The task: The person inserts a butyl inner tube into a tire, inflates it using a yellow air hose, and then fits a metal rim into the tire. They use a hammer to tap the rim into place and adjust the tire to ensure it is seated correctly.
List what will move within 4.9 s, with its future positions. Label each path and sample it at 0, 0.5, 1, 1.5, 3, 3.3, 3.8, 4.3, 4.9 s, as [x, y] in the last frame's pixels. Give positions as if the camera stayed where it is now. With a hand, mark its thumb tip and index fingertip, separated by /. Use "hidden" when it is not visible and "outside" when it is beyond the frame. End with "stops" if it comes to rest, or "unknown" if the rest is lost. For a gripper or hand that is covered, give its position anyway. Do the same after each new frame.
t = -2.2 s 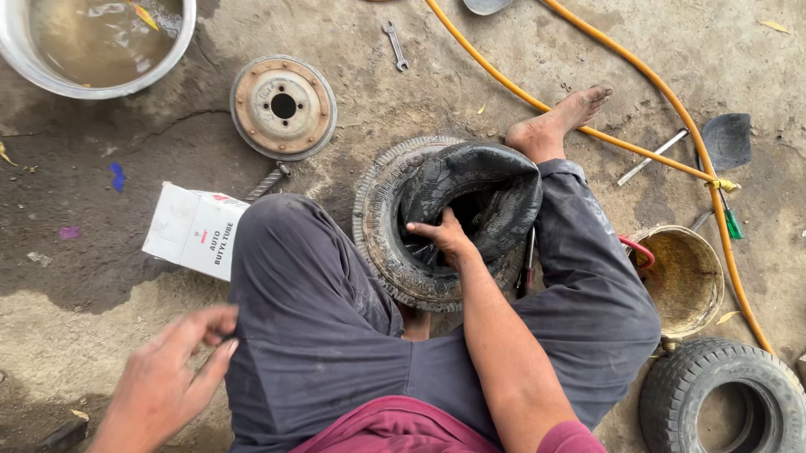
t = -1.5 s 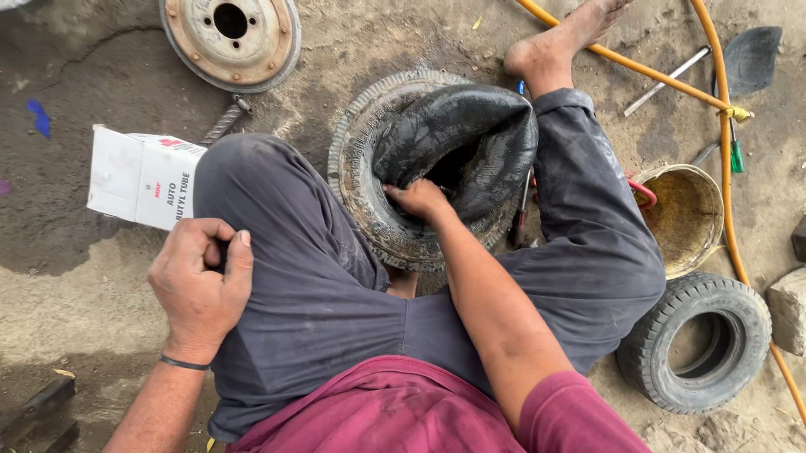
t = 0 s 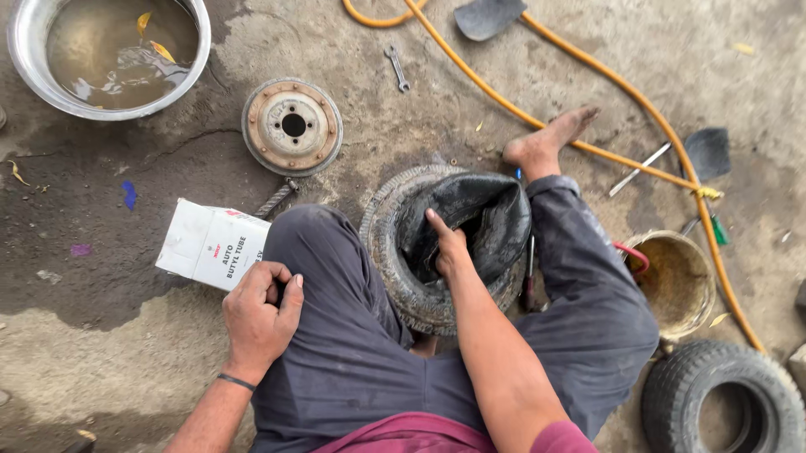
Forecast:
black butyl inner tube: [469, 224] [470, 231] [460, 232] [438, 204] [433, 228] [431, 227] [432, 227] [433, 234] [430, 238]
muddy worn tire: [443, 249] [443, 249] [443, 249] [443, 227] [433, 244] [433, 244] [434, 246] [445, 257] [441, 258]
left hand: [298, 278]/[285, 281] [298, 275]/[284, 280] [296, 271]/[284, 278] [295, 263]/[280, 268] [295, 271]/[283, 280] [290, 265]/[279, 274] [291, 272]/[279, 280] [279, 283]/[267, 293] [289, 277]/[276, 286]
right hand: [431, 214]/[439, 217] [424, 240]/[440, 237] [406, 246]/[415, 259] [406, 288]/[422, 262] [394, 235]/[416, 242] [411, 237]/[418, 234] [385, 258]/[402, 245] [405, 302]/[431, 271] [397, 269]/[408, 264]

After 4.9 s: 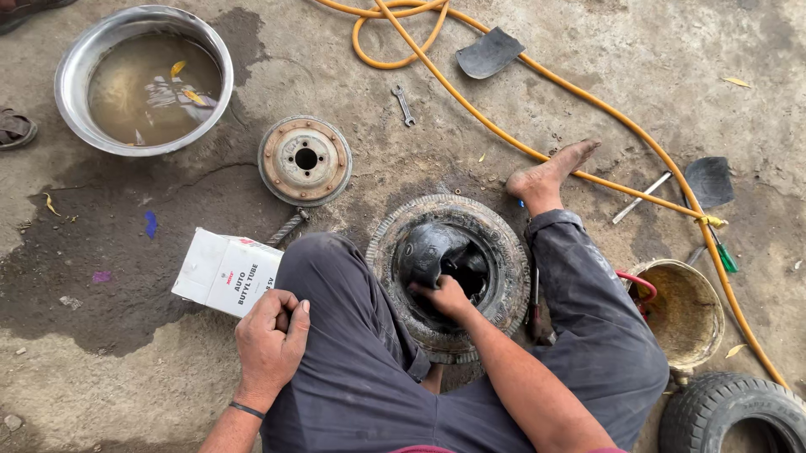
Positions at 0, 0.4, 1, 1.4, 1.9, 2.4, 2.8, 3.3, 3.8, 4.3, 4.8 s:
black butyl inner tube: [441, 258] [444, 272] [442, 259] [445, 274] [445, 267] [453, 274] [437, 278] [442, 278] [444, 284] [443, 287] [453, 279]
left hand: [306, 302]/[294, 311] [305, 303]/[293, 313] [310, 296]/[299, 305] [306, 304]/[296, 311] [310, 305]/[297, 314] [306, 307]/[294, 316] [306, 306]/[293, 318] [302, 308]/[290, 319] [304, 310]/[292, 318] [299, 311]/[287, 320] [299, 312]/[283, 324]
right hand: [411, 289]/[421, 284] [419, 302]/[422, 298] [404, 273]/[421, 277] [417, 284]/[421, 286] [417, 280]/[452, 255] [414, 279]/[416, 264] [439, 275]/[445, 276] [406, 299]/[415, 299] [424, 280]/[415, 290] [402, 281]/[407, 290] [393, 273]/[408, 280]

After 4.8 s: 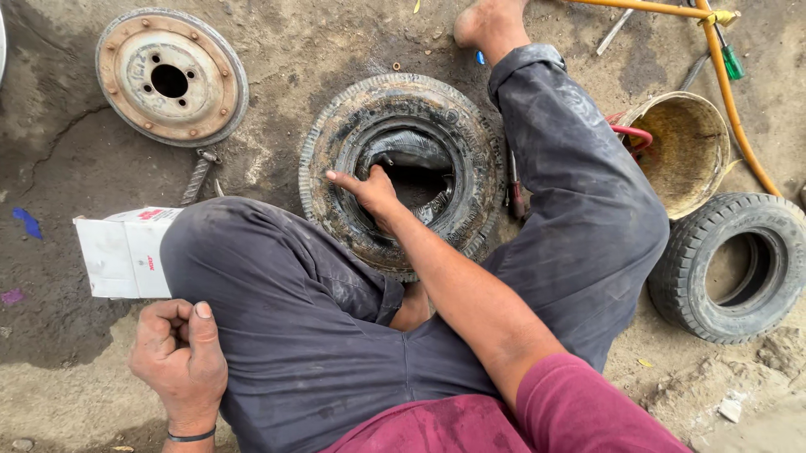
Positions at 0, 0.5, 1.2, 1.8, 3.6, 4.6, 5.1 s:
black butyl inner tube: [411, 157] [349, 153] [353, 159] stops
muddy worn tire: [402, 174] [364, 152] stops
yellow air hose: [617, 3] [617, 3] [617, 3] outside [464, 295] [369, 232] [310, 342]
left hand: [203, 300]/[193, 316] [193, 308]/[187, 327] [239, 278]/[224, 289] [442, 9]/outside [320, 256]/[318, 248] [711, 352]/[772, 343] [448, 354]/[435, 344]
right hand: [331, 176]/[357, 172] [385, 236]/[385, 214] [548, 105]/[533, 100] [542, 113]/[545, 93] outside [715, 235]/[686, 226] [573, 112]/[559, 117]

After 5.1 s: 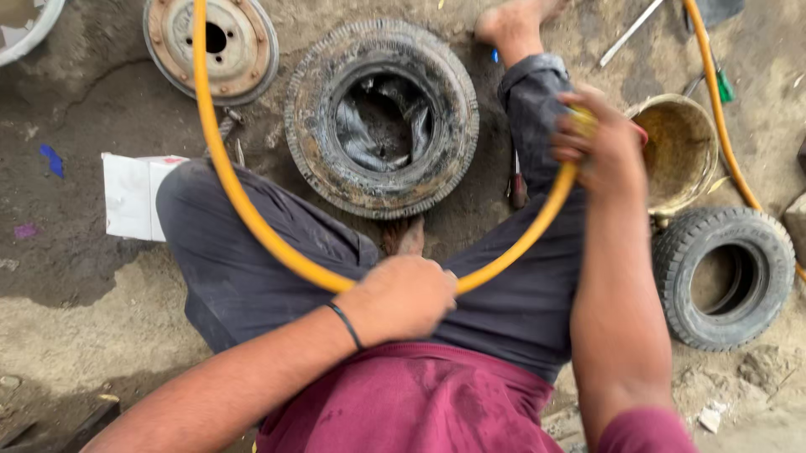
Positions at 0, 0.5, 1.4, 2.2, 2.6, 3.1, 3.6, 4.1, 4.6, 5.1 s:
black butyl inner tube: [375, 128] [375, 128] [393, 134] [390, 136] [389, 136] stops
muddy worn tire: [382, 118] [382, 118] [391, 134] [384, 134] stops
yellow air hose: [321, 277] [335, 345] [369, 305] [385, 309] stops
left hand: [448, 309]/[437, 302] [428, 217]/[426, 208] [391, 161]/[396, 153] [387, 167]/[396, 149] [389, 165]/[395, 151] stops
right hand: [577, 98]/[564, 103] [422, 171]/[432, 160] [404, 150]/[412, 155] [397, 155]/[403, 161] stops

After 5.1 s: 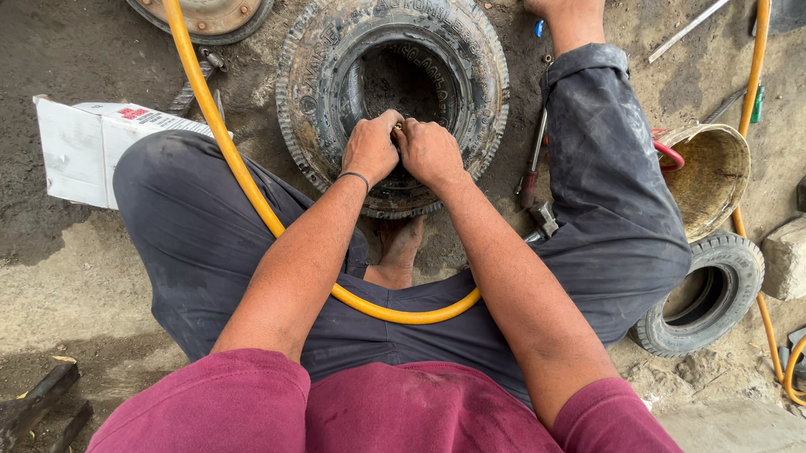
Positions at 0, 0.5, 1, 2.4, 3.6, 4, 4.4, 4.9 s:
black butyl inner tube: [398, 108] [397, 109] [400, 126] [383, 150] hidden hidden [399, 132] [398, 153]
muddy worn tire: [393, 98] [393, 98] [399, 101] [393, 98] [354, 99] [357, 98] [405, 85] [398, 91]
yellow air hose: [353, 302] [350, 300] [378, 321] [403, 315] [373, 293] [349, 277] stops
left hand: [394, 140]/[402, 125] [389, 140]/[400, 124] [398, 148]/[410, 123] [371, 146]/[368, 139] [352, 167]/[352, 159] [386, 161]/[379, 151] [421, 130]/[422, 108] [390, 160]/[391, 148]
right hand: [398, 130]/[410, 134] [397, 128]/[407, 132] [530, 117]/[554, 87] [534, 148]/[554, 138] [477, 157]/[503, 143] [436, 193]/[454, 183] [496, 125]/[517, 112] [476, 161]/[503, 131]

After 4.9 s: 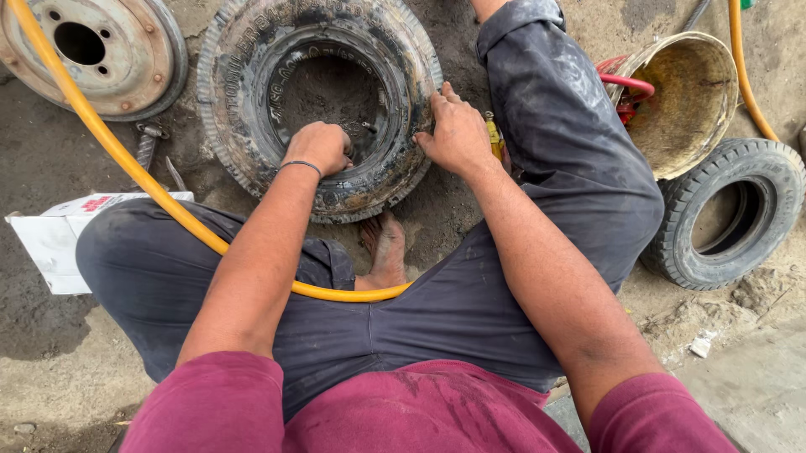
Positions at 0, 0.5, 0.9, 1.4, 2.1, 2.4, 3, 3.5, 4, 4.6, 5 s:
rusty rim half with hub plate: [86, 44] [86, 44] [86, 44] [86, 44] [86, 44] [86, 44] [93, 92] [133, 151] stops
metal rim ring: hidden hidden hidden hidden hidden hidden hidden [101, 62] [99, 65] [376, 70] [381, 64]
left hand: [347, 166]/[346, 155] [352, 165]/[342, 157] [349, 162]/[329, 161] [381, 222]/[340, 142] [370, 202]/[344, 156] [190, 61]/[173, 65] [171, 115]/[126, 118] [159, 75]/[136, 74] [131, 40]/[98, 35] [321, 70]/[307, 48] [274, 122]/[184, 71]
right hand: [423, 140]/[439, 101] [416, 141]/[435, 96] [416, 141]/[437, 99] [413, 141]/[437, 94] [413, 140]/[434, 97] [414, 140]/[435, 98] [418, 139]/[438, 98] [412, 135]/[433, 90] [412, 136]/[435, 89] [424, 78]/[397, 63] [445, 52]/[442, 50]

